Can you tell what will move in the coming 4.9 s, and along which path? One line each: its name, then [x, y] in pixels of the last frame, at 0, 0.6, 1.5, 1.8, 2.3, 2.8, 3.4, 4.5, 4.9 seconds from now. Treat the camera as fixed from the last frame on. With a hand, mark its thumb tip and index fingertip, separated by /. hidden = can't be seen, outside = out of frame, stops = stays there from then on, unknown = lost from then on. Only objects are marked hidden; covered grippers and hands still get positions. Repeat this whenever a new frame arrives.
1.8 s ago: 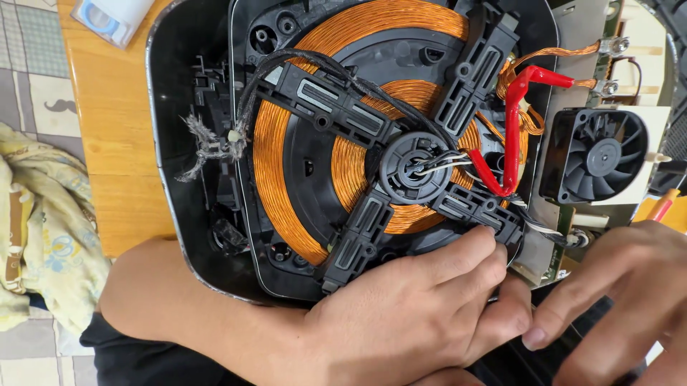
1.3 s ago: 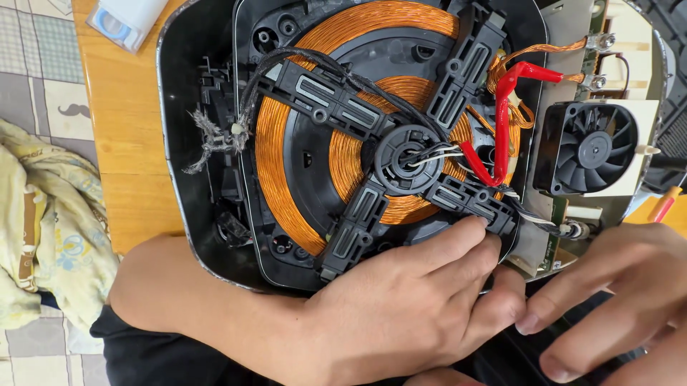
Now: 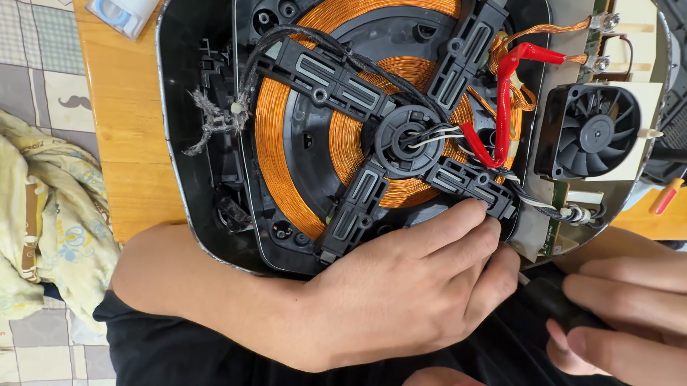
black-handled screwdriver: [550, 299] [546, 301] [546, 300] [544, 301] [544, 303] [545, 290] [543, 294] [533, 287] [530, 291]
left hand: [474, 276]/[496, 248] [474, 281]/[483, 262] [477, 279]/[487, 258] [476, 279]/[487, 257] [479, 278]/[489, 256] [491, 276]/[499, 258] [483, 279]/[496, 258] [478, 279]/[499, 242] [480, 277]/[484, 261]
right hand: [546, 328]/[581, 338] [541, 338]/[580, 348] [540, 331]/[577, 347] [529, 336]/[575, 348] [539, 359]/[579, 353] [648, 379]/outside [674, 372]/outside [678, 371]/outside [649, 367]/outside

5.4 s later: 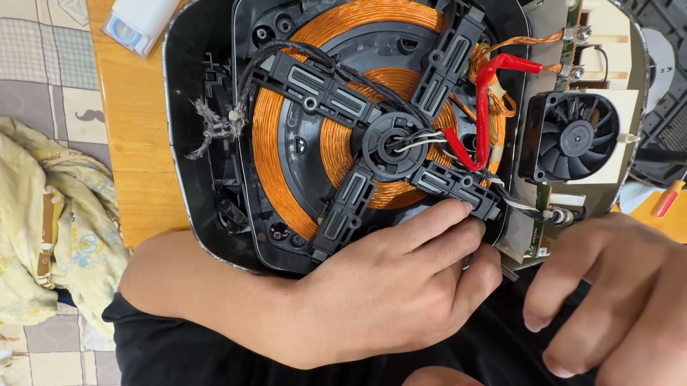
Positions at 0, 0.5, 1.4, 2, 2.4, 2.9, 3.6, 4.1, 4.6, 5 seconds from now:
left hand: [473, 271]/[477, 253] [471, 275]/[479, 252] [467, 280]/[481, 254] [473, 277]/[485, 253] [467, 278]/[480, 257] [468, 281]/[470, 263] [459, 285]/[456, 267] [461, 281]/[464, 259] stops
right hand: [639, 359]/[634, 385] [641, 352]/[634, 384] [600, 339]/[619, 367] [632, 358]/[628, 380] [596, 354]/outside [640, 358]/[630, 380] [620, 345]/[620, 385] [620, 356]/[619, 384] [621, 348]/[621, 384] [619, 352]/outside

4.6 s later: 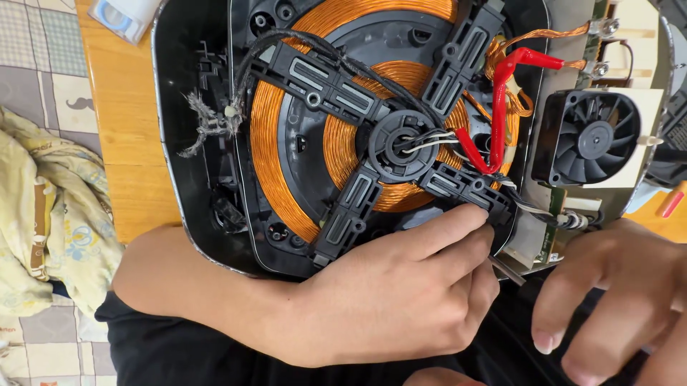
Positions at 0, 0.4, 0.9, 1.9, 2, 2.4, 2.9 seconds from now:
right hand: [635, 352]/outside [632, 356]/outside [631, 346]/outside [667, 372]/outside [665, 373]/outside [672, 368]/outside [667, 371]/outside

